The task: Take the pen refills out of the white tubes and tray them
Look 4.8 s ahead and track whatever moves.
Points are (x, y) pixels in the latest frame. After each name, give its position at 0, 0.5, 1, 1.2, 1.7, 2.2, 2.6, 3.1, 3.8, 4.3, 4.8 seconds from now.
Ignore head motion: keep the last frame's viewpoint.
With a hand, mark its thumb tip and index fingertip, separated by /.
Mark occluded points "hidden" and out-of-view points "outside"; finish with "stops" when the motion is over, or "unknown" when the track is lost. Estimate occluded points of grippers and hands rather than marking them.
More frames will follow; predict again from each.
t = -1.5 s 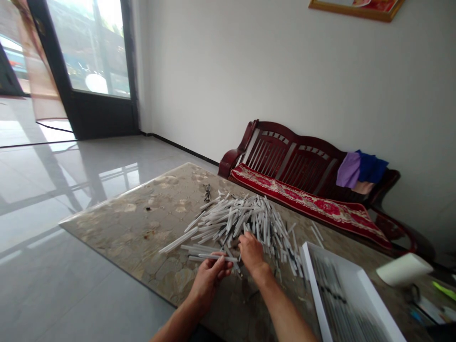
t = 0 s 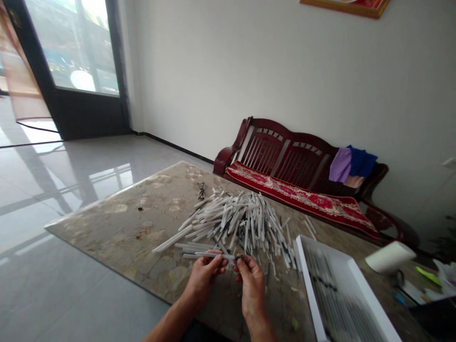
white pen tube: (217, 256) (217, 255) (219, 256) (218, 256) (220, 256) (221, 258) (221, 259) (222, 260) (222, 261) (224, 262) (226, 263)
left hand: (224, 255)/(221, 255) (223, 255)/(220, 253) (223, 254)/(221, 254) (223, 254)/(221, 254) (224, 255)/(222, 256) (226, 259)/(224, 260) (228, 259)/(225, 260) (230, 262)/(226, 262) (231, 263)/(227, 263) (232, 264)/(229, 266) (230, 268)/(234, 262)
right hand: (238, 258)/(238, 256) (240, 257)/(238, 257) (235, 258)/(238, 255) (235, 257)/(237, 257) (235, 259)/(235, 257) (241, 260)/(235, 271) (240, 260)/(235, 272) (242, 263)/(239, 277) (240, 268)/(238, 285) (240, 266)/(237, 287) (241, 278)/(238, 299)

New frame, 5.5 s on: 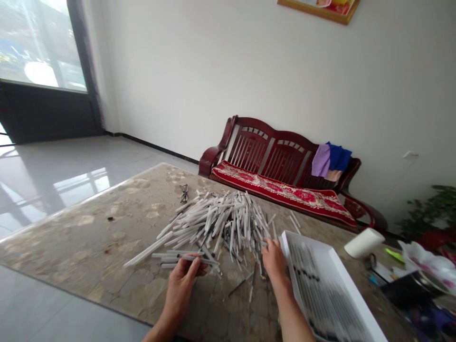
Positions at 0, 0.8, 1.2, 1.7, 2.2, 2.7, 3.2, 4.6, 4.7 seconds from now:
white pen tube: (199, 259) (205, 261) (204, 262) (212, 265) (276, 252) (305, 259) hidden hidden hidden
white pen tube: hidden hidden hidden (180, 265) (180, 265) (180, 265) (180, 265) (197, 260) (194, 259)
thin dark pen refill: (240, 284) (240, 284) (240, 284) (240, 284) (240, 284) (240, 284) (240, 284) (240, 284) (237, 274)
left hand: (202, 258)/(201, 258) (201, 259)/(200, 257) (204, 260)/(203, 260) (205, 262)/(204, 260) (219, 277)/(219, 267) (218, 277)/(222, 276) (218, 278)/(224, 278) (202, 259)/(202, 259) (200, 257)/(200, 258)
right hand: (262, 237)/(265, 231) (227, 267)/(222, 264) (225, 268)/(220, 268) (217, 272)/(221, 266) (280, 245)/(273, 247) (303, 247)/(304, 252) (270, 250)/(269, 248) (247, 273)/(241, 278) (248, 273)/(242, 275)

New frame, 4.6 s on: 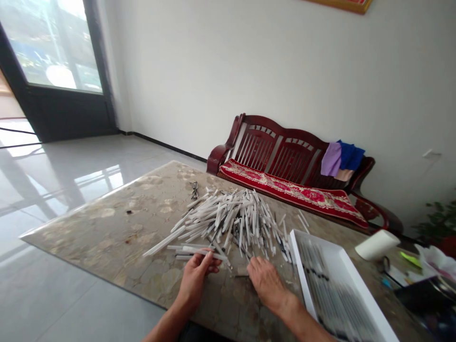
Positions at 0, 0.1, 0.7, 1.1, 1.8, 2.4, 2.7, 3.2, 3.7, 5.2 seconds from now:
thin dark pen refill: (244, 276) (246, 269) (237, 263) hidden hidden hidden hidden hidden hidden hidden
left hand: (214, 253)/(213, 253) (211, 251)/(211, 252) (211, 251)/(211, 252) (223, 265)/(221, 267) (214, 255)/(213, 254) (214, 254)/(213, 253) (216, 255)/(215, 254) (217, 255)/(215, 255) (216, 256)/(214, 256) (220, 258)/(219, 260)
right hand: (255, 269)/(250, 273) (256, 269)/(250, 271) (248, 269)/(242, 270) (229, 266)/(227, 248) (227, 250)/(221, 252) (233, 260)/(233, 259) (234, 262)/(230, 260) (236, 261)/(231, 262) (232, 258)/(229, 262) (234, 260)/(232, 274)

